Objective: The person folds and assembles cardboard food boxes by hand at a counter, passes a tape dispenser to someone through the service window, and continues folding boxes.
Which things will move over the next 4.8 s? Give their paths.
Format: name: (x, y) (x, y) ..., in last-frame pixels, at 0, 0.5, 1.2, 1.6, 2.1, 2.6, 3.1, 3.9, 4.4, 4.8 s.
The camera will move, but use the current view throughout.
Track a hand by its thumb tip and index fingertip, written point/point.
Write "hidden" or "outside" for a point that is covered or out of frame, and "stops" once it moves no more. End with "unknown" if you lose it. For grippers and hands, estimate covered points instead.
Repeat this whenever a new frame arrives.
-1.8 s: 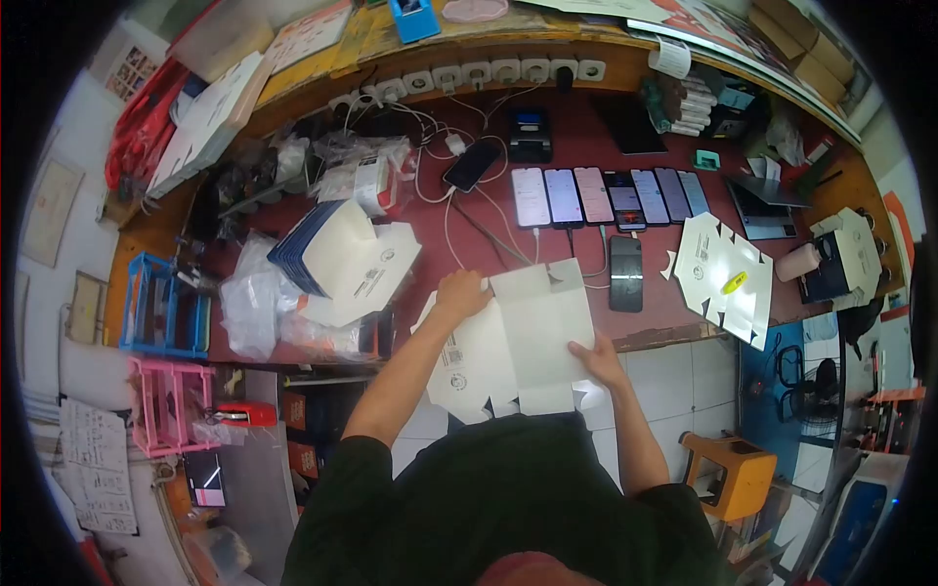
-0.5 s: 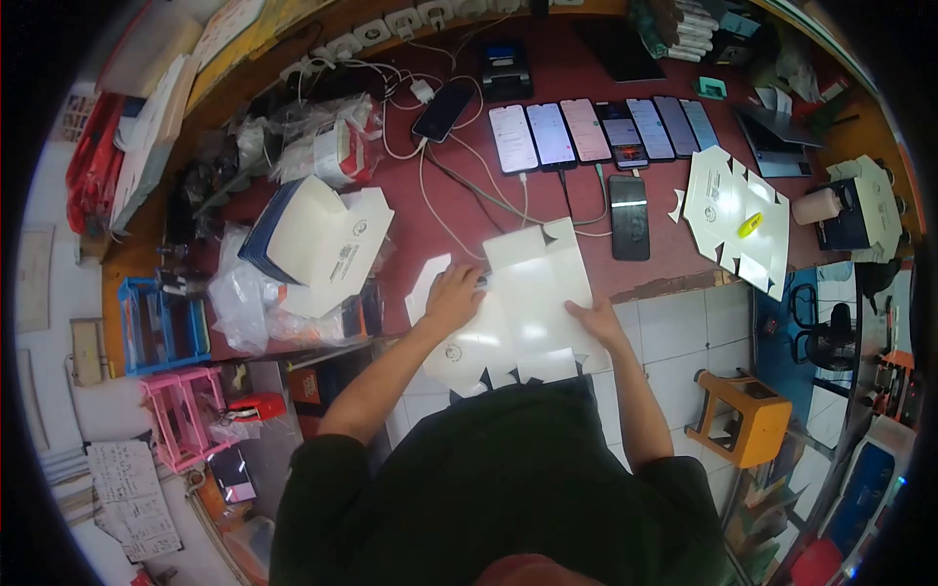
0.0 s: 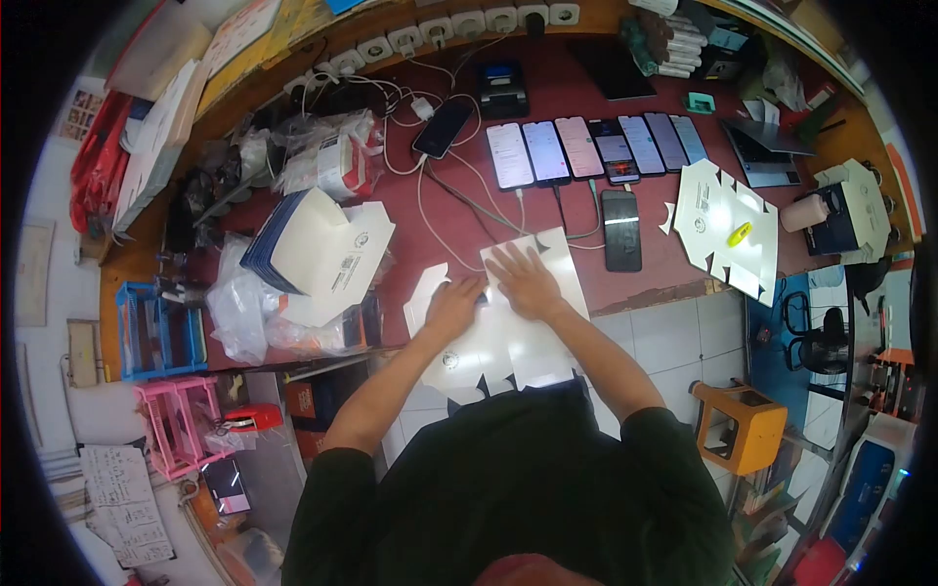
stack of flat white box blanks: (501, 319) (500, 320) (501, 317) (502, 312) (501, 306) (502, 310) (504, 304) (513, 223) stops
blue and white cardboard food box: (501, 319) (500, 320) (502, 316) (501, 312) (501, 306) (502, 310) (504, 305) (488, 268) (495, 290) (502, 244)
left hand: (483, 301)/(480, 277) (498, 337)/(483, 289) (496, 396)/(503, 380) (490, 382)/(498, 374) (493, 347)/(481, 325) (435, 352)/(401, 334) (455, 338)/(443, 313) (504, 324)/(504, 317) (507, 278)/(508, 279) (469, 250)/(473, 232)
right hand: (502, 281)/(489, 255) (502, 283)/(489, 257) (549, 384)/(522, 365) (548, 376)/(522, 364) (546, 372)/(524, 361) (557, 363)/(553, 335) (569, 305)/(568, 288) (560, 353)/(560, 318) (590, 286)/(581, 278) (589, 226)/(585, 224)

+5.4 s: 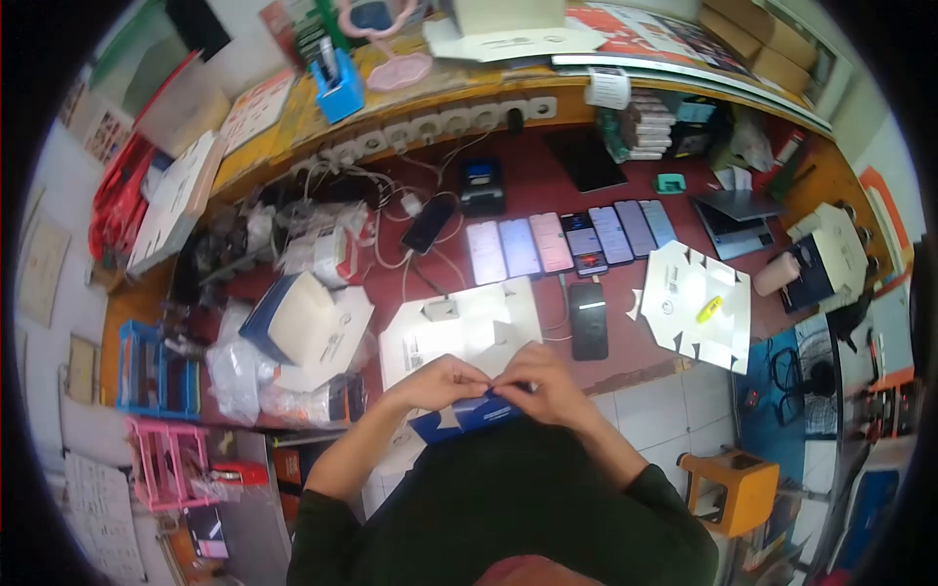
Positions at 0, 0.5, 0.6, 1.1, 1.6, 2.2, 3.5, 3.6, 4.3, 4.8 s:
blue and white cardboard food box: (469, 407) (475, 362) (458, 365) (455, 361) (477, 263) (470, 372) (468, 362) (462, 365) (457, 357) (434, 322)
left hand: (486, 387)/(494, 385) (417, 399)/(424, 383) (414, 390)/(412, 380) (442, 389)/(431, 381) (353, 334)/(361, 304) (456, 387)/(454, 378) (457, 386)/(458, 382) (458, 382)/(458, 377) (434, 364)/(437, 353) (419, 362)/(343, 324)
right hand: (505, 385)/(504, 374) (515, 383)/(499, 360) (496, 384)/(475, 368) (470, 396)/(447, 395) (555, 325)/(546, 290) (502, 372)/(493, 344) (479, 365)/(478, 350) (474, 370)/(474, 356) (474, 389)/(454, 371) (467, 373)/(472, 328)

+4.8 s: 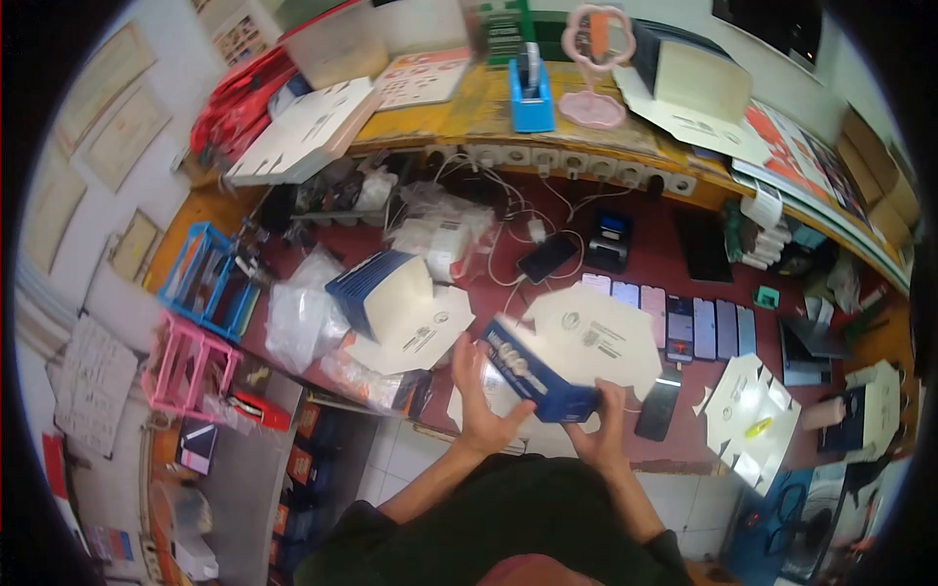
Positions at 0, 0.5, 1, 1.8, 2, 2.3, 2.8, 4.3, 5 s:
blue and white cardboard food box: (557, 366) (510, 341) (450, 307) (385, 329) (393, 330) (389, 330) (395, 334) (379, 320) (381, 320)
nested stack of blue food boxes: (393, 305) (393, 305) (384, 299) (374, 302) (386, 305) (380, 304) (386, 306) (370, 292) (373, 304)
left hand: (536, 401)/(477, 339) (476, 356)/(456, 320) (358, 282)/(354, 268) (358, 294)/(368, 273) (360, 292)/(369, 272) (362, 293)/(371, 276) (360, 294)/(368, 273) (334, 304)/(333, 293) (470, 446)/(489, 417)
right hand: (557, 419)/(582, 382) (497, 413)/(510, 382) (406, 322)/(414, 316) (405, 302)/(414, 281) (422, 293)/(422, 273) (407, 285)/(406, 278) (410, 306)/(420, 291) (408, 268)/(406, 268) (550, 405)/(556, 398)

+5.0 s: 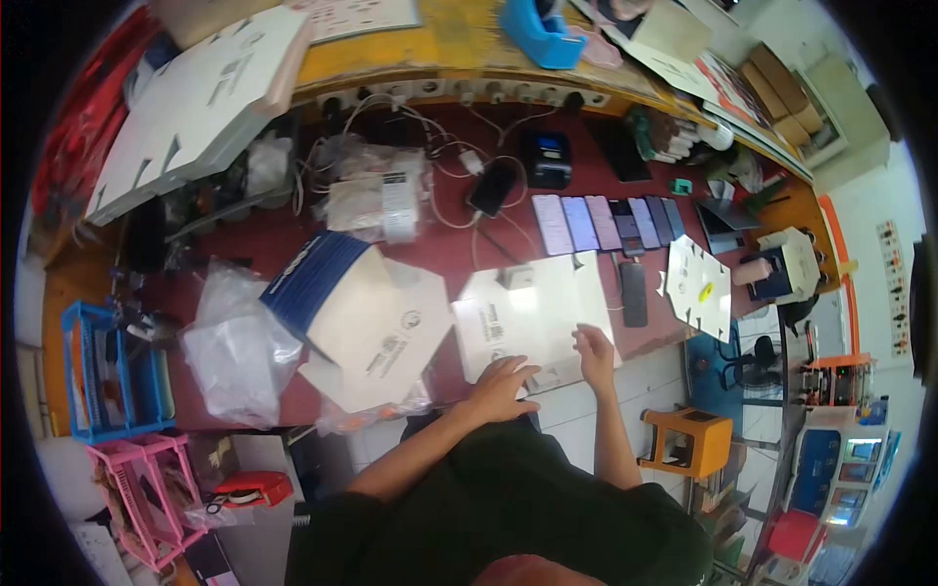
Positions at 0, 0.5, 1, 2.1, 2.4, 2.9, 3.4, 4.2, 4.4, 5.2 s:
blue and white cardboard food box: (533, 322) (550, 320) (549, 322) (605, 387) (605, 372) (585, 366) (606, 355) (618, 340) (677, 406) (663, 378)
left hand: (537, 402)/(538, 367) (568, 380)/(564, 365) (575, 356)/(571, 352) (601, 389)/(599, 384) (589, 408)/(584, 392) (577, 390)/(567, 381) (631, 378)/(636, 344) (622, 351)/(626, 340) (702, 423)/(695, 412) (645, 384)/(642, 381)
right hand: (579, 332)/(577, 323) (630, 363)/(627, 355) (633, 340)/(629, 329) (638, 399)/(641, 384) (640, 391)/(646, 382) (637, 394)/(625, 393) (637, 382)/(640, 354) (701, 395)/(707, 386) (700, 426)/(708, 415) (709, 408)/(714, 401)

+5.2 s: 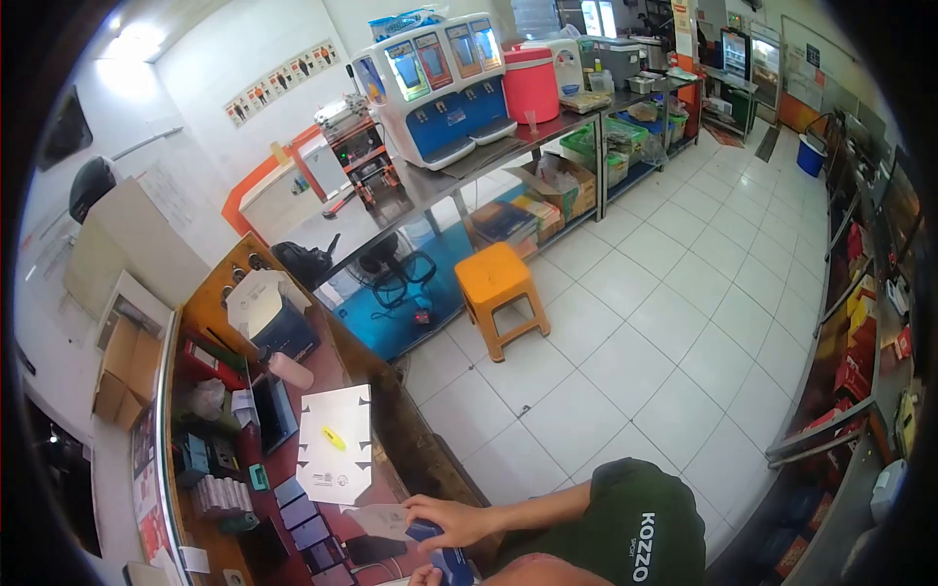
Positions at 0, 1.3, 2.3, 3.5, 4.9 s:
blue and white cardboard food box: (428, 542) outside outside outside outside
left hand: (443, 569)/(442, 564) outside outside unknown
right hand: (422, 541)/(413, 523) (396, 582)/(388, 585) outside outside outside

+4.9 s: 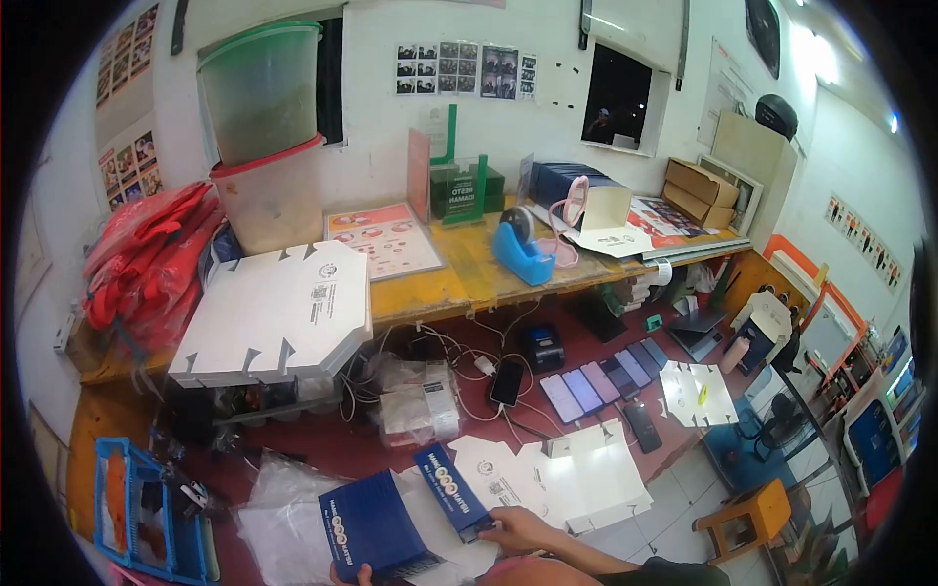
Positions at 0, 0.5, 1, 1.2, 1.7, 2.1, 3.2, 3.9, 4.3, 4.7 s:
blue and white cardboard food box: (469, 491) (451, 505) (452, 502) (441, 517) (432, 521) (431, 523) (434, 525) (433, 524) (433, 533) (433, 540)
nested stack of blue food boxes: (375, 524) (365, 522) (364, 519) (365, 524) (365, 528) (366, 531) (375, 532) (381, 527) (397, 510) (398, 509)
left hand: (365, 561)/(340, 557) (402, 548)/(380, 519) (427, 540)/(401, 507) (423, 549)/(398, 509) unknown
right hand: (483, 530)/(483, 519) (455, 556)/(447, 547) (444, 553)/(435, 542) (439, 564)/(429, 559) (427, 478)/(412, 457) (409, 473)/(393, 467) (417, 486)/(406, 473) (418, 487)/(420, 475) (452, 505)/(442, 487) (456, 508)/(448, 488)

